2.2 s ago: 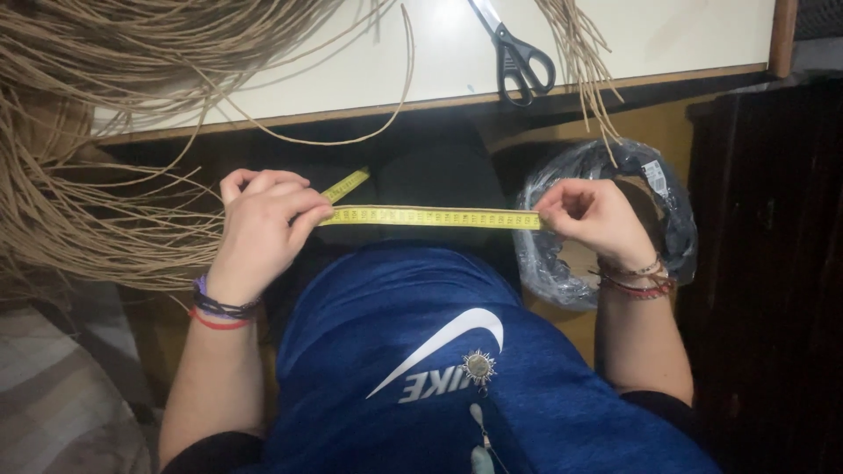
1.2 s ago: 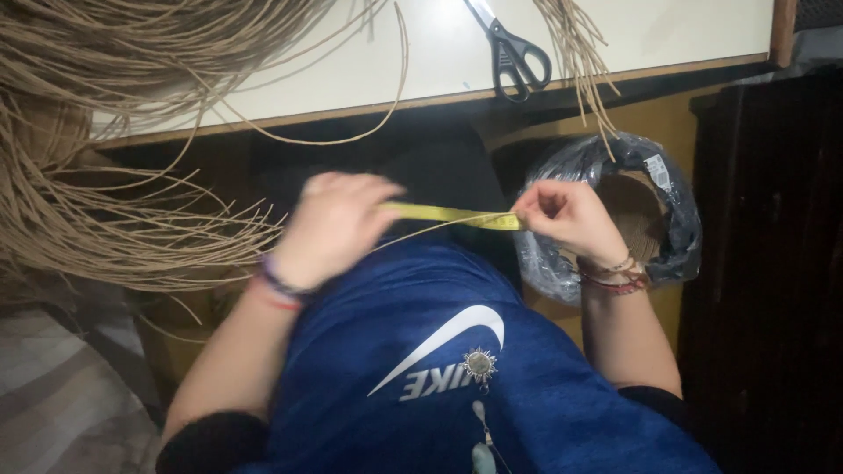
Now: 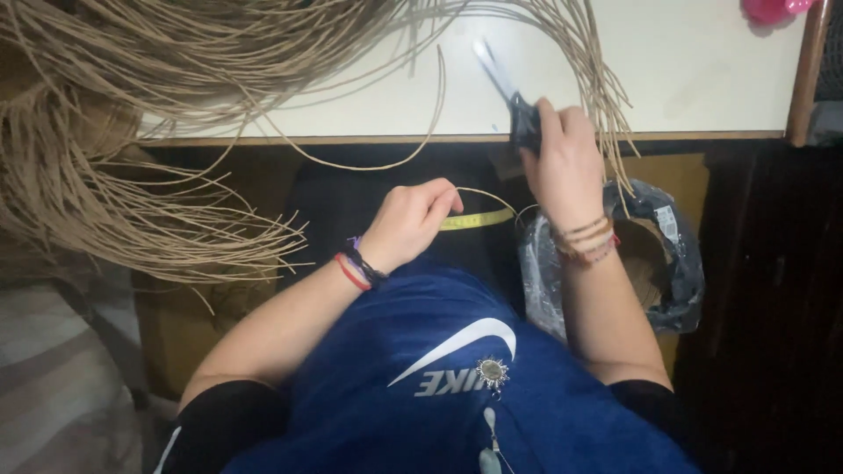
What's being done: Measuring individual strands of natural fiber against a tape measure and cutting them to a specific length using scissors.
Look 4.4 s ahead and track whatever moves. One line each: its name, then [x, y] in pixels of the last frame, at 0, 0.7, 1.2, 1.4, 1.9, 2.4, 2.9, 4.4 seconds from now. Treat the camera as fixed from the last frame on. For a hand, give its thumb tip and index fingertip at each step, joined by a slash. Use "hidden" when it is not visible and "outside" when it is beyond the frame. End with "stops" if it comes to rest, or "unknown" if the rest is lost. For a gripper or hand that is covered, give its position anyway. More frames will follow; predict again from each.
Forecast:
black-handled scissors: [518, 108] [479, 243] [463, 247] [488, 213] [513, 108] stops
small bunch of tan fiber strands: [468, 191] [462, 204] [444, 227] [446, 198] [437, 232] [431, 205] [432, 216] [481, 246]
left hand: [452, 194]/[458, 210] [449, 207]/[451, 225] [441, 235]/[436, 267] [431, 214]/[431, 242] [425, 235]/[421, 263] [438, 215]/[435, 231] [431, 228]/[441, 246] [447, 284]/[455, 212]
right hand: [528, 152]/[544, 105] [462, 293]/[458, 239] [459, 277]/[454, 258] [464, 237]/[478, 199] [487, 161]/[478, 151] [465, 209]/[442, 210] [436, 240]/[419, 255] [495, 248]/[498, 246]

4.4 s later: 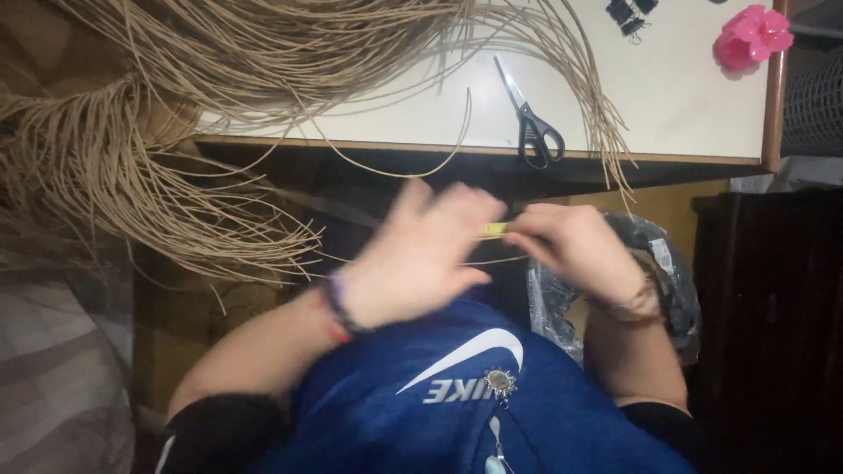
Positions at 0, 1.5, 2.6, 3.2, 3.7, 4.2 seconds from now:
black-handled scissors: [528, 118] [528, 118] [528, 113] [503, 234] [483, 221] [522, 127]
small bunch of tan fiber strands: [498, 238] [476, 235] [452, 191] [436, 187] [457, 220] [448, 215]
left hand: [468, 270]/[478, 201] [477, 246]/[467, 241] [443, 195]/[431, 215] [423, 192]/[428, 207] [447, 229]/[447, 242] [440, 230]/[442, 245]
right hand: [511, 239]/[514, 239] [488, 244]/[484, 240] [539, 155]/[549, 117] [508, 288]/[492, 253] [473, 263]/[461, 237] [525, 175]/[535, 135]

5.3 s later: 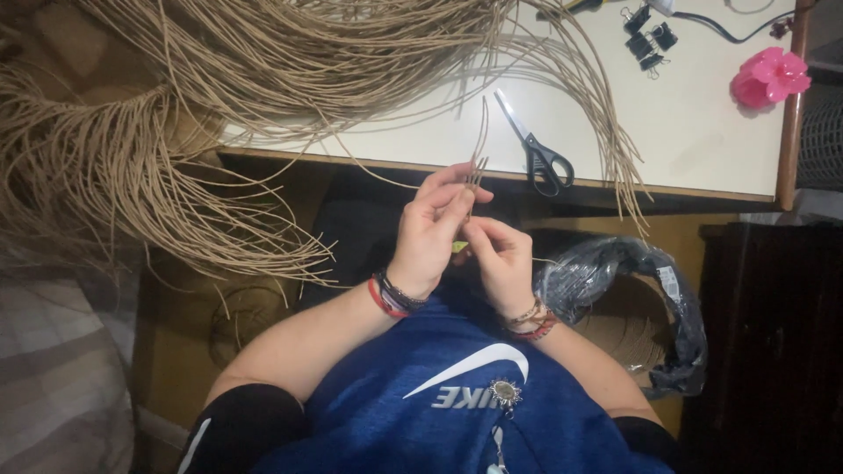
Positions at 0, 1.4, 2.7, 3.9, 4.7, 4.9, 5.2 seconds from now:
black-handled scissors: [535, 149] [535, 149] [535, 149] [535, 149] [511, 272] [497, 258] [490, 255]
small bunch of tan fiber strands: [472, 184] [468, 234] [456, 239] [486, 247] [442, 217] [460, 235] [465, 244]
left hand: [470, 190]/[487, 193] [354, 234]/[364, 233] [367, 240]/[362, 245] [482, 248]/[471, 257] [433, 220]/[437, 244] [452, 241]/[452, 258] [460, 251]/[463, 268]
right hand: [467, 223]/[456, 219] [597, 264]/[590, 257] [555, 251]/[556, 254] [495, 241]/[491, 237] [526, 323]/[506, 276] [503, 313]/[479, 273] [484, 307]/[473, 272]

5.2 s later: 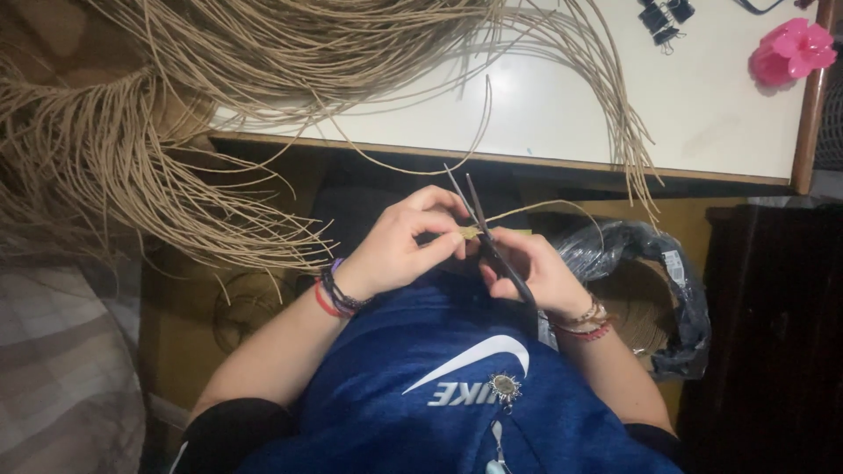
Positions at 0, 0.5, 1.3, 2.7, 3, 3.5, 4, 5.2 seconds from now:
black-handled scissors: [490, 245] [531, 171] [543, 125] stops
small bunch of tan fiber strands: [464, 233] [461, 224] [435, 161] [395, 199] [490, 250] [473, 221] [511, 247] [456, 250]
left hand: [459, 240]/[462, 257] [459, 236]/[463, 255] [437, 166]/[461, 173] [276, 119]/[299, 141] [475, 263]/[462, 236] [366, 220]/[385, 215] [499, 268]/[511, 230] [415, 260]/[421, 232]
right hand: [484, 297]/[473, 261] [519, 217]/[530, 174] [489, 208]/[471, 219] [536, 242]/[531, 262] [510, 244]/[516, 261] [598, 249]/[594, 255] [516, 257]/[517, 256] [494, 249]/[496, 248]

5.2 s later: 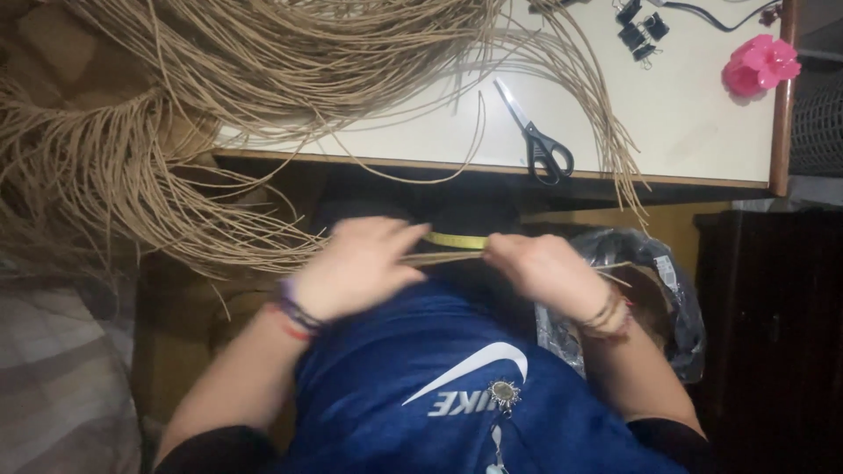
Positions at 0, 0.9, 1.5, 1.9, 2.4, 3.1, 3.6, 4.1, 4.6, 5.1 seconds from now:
black-handled scissors: [535, 137] [535, 137] [552, 171] [504, 231] [493, 235] [491, 235] [535, 144] stops
small bunch of tan fiber strands: [454, 257] [483, 214] [430, 192] [449, 213] [450, 231] [465, 226] [452, 198] [434, 171] [445, 171] [437, 211]
left hand: [415, 267]/[421, 240] [475, 225]/[469, 239] [419, 203]/[417, 230] [439, 223]/[428, 249] [449, 238]/[426, 265] [456, 240]/[468, 257] [445, 215]/[437, 249] [439, 178]/[467, 190] [444, 178]/[460, 212] [368, 123]/[396, 152]
right hand: [492, 254]/[493, 254] [533, 176]/[537, 166] [552, 212]/[556, 175] [501, 277]/[491, 250] [502, 293]/[484, 267] [500, 281]/[489, 272] [547, 173]/[549, 153] [464, 223]/[460, 233] [455, 222]/[450, 233] [460, 236]/[454, 261]

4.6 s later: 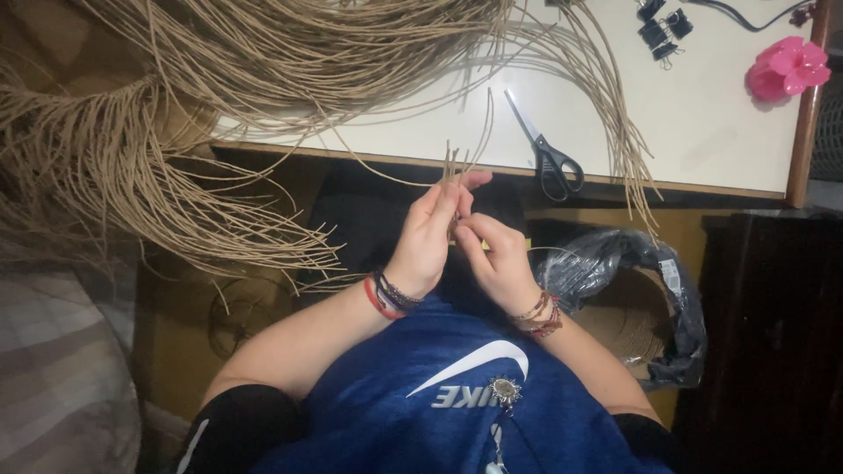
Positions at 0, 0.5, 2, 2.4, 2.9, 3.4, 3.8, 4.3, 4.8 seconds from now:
black-handled scissors: [545, 149] [545, 149] [545, 149] [545, 149] [545, 149] [545, 149] [548, 148] [532, 252] [519, 231]
small bunch of tan fiber strands: [452, 174] [442, 214] [511, 267] [470, 230] [485, 242] [502, 252] [481, 210] [443, 176] [470, 216]
left hand: [451, 182]/[466, 217] [373, 122]/[401, 154] [501, 288]/[504, 228] [361, 225]/[359, 229] [454, 251]/[446, 251] [500, 268]/[502, 224] [462, 218]/[451, 230] [422, 186]/[422, 201] [453, 226]/[454, 232]
right hand: [460, 226]/[455, 237] [464, 239]/[457, 264] [520, 268]/[512, 254] [578, 249]/[584, 258] [531, 250]/[537, 252] [493, 251]/[498, 249] [556, 186]/[567, 146] [542, 296]/[513, 269] [498, 265]/[492, 243]

